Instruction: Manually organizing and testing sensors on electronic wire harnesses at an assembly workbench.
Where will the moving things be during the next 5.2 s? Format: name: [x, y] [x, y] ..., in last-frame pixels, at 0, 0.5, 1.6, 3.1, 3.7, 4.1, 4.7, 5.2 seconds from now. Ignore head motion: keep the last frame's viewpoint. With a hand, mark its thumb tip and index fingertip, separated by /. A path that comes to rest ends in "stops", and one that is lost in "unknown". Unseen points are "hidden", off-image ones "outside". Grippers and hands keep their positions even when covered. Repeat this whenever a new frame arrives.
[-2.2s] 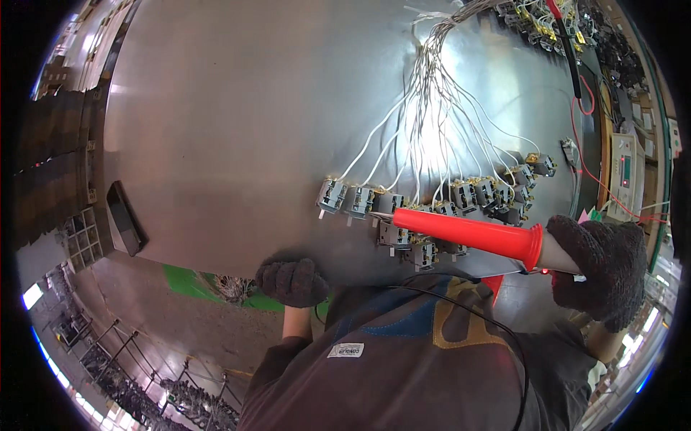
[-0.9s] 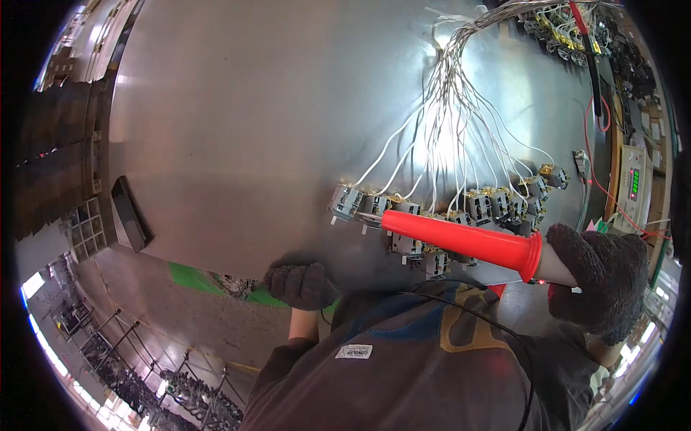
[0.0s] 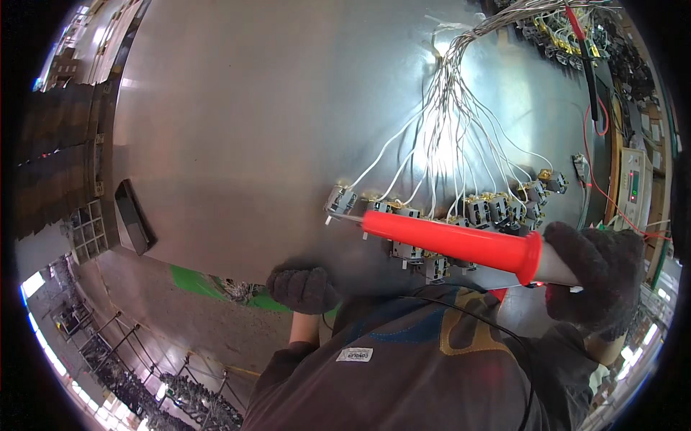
red test probe with grey handle: [475, 246] hidden [598, 106] [617, 152] stops
bundle of white wires with sensors: [445, 159] [445, 159] [445, 159] [419, 134] [414, 138] [354, 130] [530, 244] [573, 53]
red and black test clip: [586, 62] [586, 62] [586, 62] [525, 6] [618, 116] [634, 151] [619, 168] [619, 168]
left hand: [286, 279]/[286, 277] [322, 261]/[323, 267] [259, 309]/[253, 305] outside outside [371, 22]/[374, 30] unknown

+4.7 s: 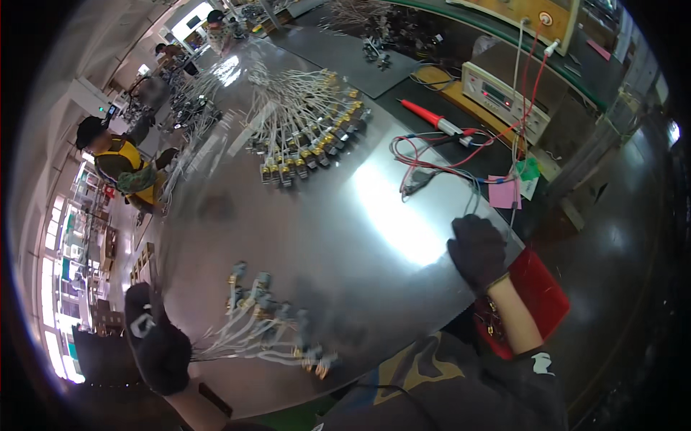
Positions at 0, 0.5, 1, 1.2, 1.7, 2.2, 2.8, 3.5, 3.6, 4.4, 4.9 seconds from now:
bundle of white wires with sensors: [246, 332] [284, 183] [281, 136] [300, 151] stops
grey power plug with leads: [416, 182] [416, 182] [416, 182] [416, 182] [416, 182] [452, 197] [400, 236] [328, 283] [318, 284] [305, 271] [305, 271]
left hand: [160, 320]/[140, 275] [211, 123]/[209, 123] [241, 90]/[224, 86] [271, 109]/[239, 94] [360, 216]/[355, 211] [418, 297]/[423, 290] [380, 312]/[380, 307] outside outside [401, 406]/[399, 410] [401, 393]/[385, 394]
right hand: [458, 238]/[462, 230] [458, 263]/[457, 259] [475, 231]/[480, 214] [475, 185]/[479, 179] [472, 199]/[477, 193] [497, 186]/[499, 178] [482, 207]/[480, 195] [368, 308]/[352, 295] [359, 306]/[339, 294] [285, 377]/[279, 377] [286, 374]/[277, 370]

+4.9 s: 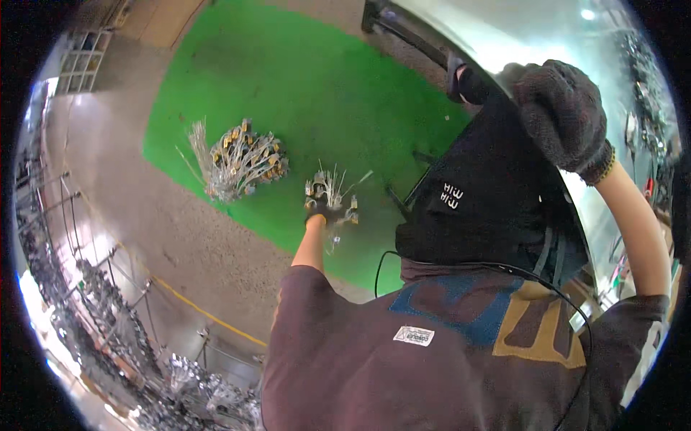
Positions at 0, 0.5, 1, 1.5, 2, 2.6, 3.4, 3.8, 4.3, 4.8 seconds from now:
bundle of white wires with sensors: [333, 199] [326, 210] [319, 251] hidden hidden hidden [656, 258] hidden [670, 217] hidden
left hand: [349, 210]/[326, 189] [325, 225]/[323, 225] [294, 282]/[294, 270] unknown
right hand: [529, 104]/[527, 81] [520, 115]/[523, 96] [496, 123]/[499, 110] [586, 180]/[598, 169] [619, 225]/[623, 225] unknown

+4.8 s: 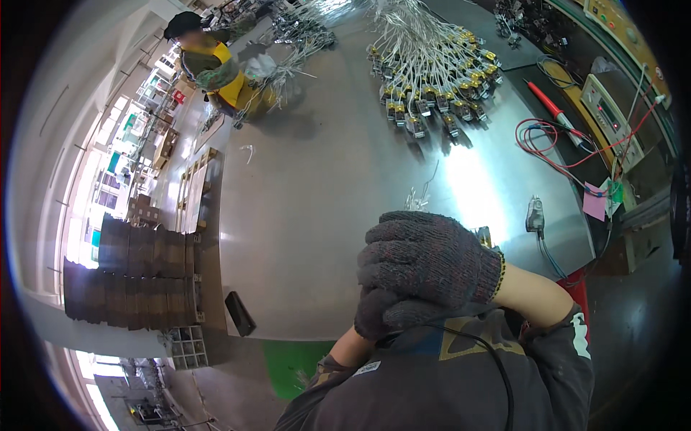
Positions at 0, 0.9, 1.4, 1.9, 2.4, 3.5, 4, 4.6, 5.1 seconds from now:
bundle of white wires with sensors: [421, 210] [431, 266] [444, 209] [440, 221] [428, 220] [370, 228] [370, 230] [368, 226] [364, 225]
left hand: [349, 264]/[386, 229] [431, 339]/[451, 306] [450, 297]/[460, 277] [442, 253]/[457, 249] [438, 282]/[444, 256] [314, 223]/[319, 223] [319, 211]/[325, 210] [316, 202]/[324, 202] [313, 193]/[322, 197]
right hand: [387, 320]/[371, 278] [454, 220]/[430, 228] [443, 242]/[433, 245] [416, 299]/[423, 277] [445, 269]/[450, 232] [445, 294]/[444, 278] [423, 296]/[419, 276] [391, 288]/[386, 259] [416, 287]/[419, 277]

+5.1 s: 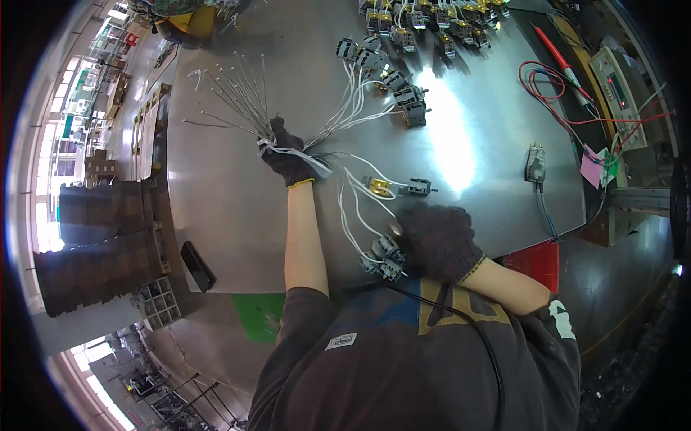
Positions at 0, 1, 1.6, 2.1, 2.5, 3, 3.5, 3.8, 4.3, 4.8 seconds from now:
left hand: [273, 117]/[282, 121] [281, 112]/[295, 119] stops
right hand: [399, 232]/[402, 220] [392, 247]/[378, 218] [377, 250]/[356, 226] [381, 246]/[361, 224] [380, 262]/[361, 229] [377, 265]/[357, 240] [390, 241]/[382, 221] [387, 242]/[381, 228] [417, 227]/[425, 199] [392, 222]/[401, 186]

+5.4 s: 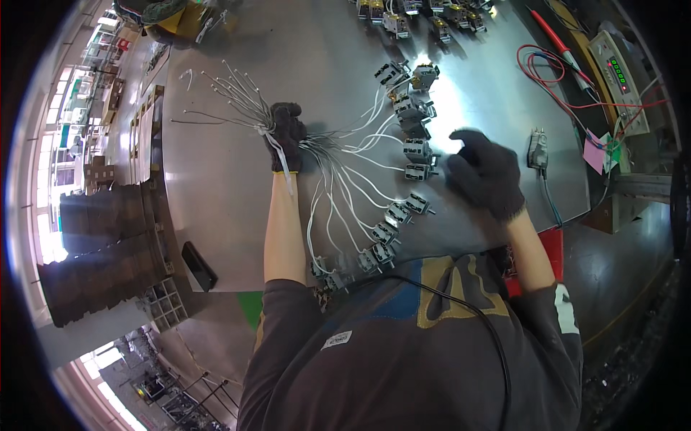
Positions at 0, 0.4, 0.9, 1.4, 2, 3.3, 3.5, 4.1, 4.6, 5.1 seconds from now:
left hand: [278, 109]/[292, 111] [281, 107]/[293, 110] [280, 110]/[292, 112] [282, 109]/[294, 111] [281, 107]/[293, 110] [306, 95]/[311, 103] [305, 95]/[310, 102] [305, 97]/[308, 102] [304, 94]/[311, 100] [310, 95]/[316, 101]
right hand: [442, 169]/[443, 139] [404, 195]/[400, 162] [405, 118]/[408, 96] [447, 142]/[450, 123] [420, 143]/[428, 113] [443, 123]/[441, 81] [441, 143]/[433, 105] [426, 137]/[421, 101] [425, 132]/[421, 105] [457, 139]/[462, 119]

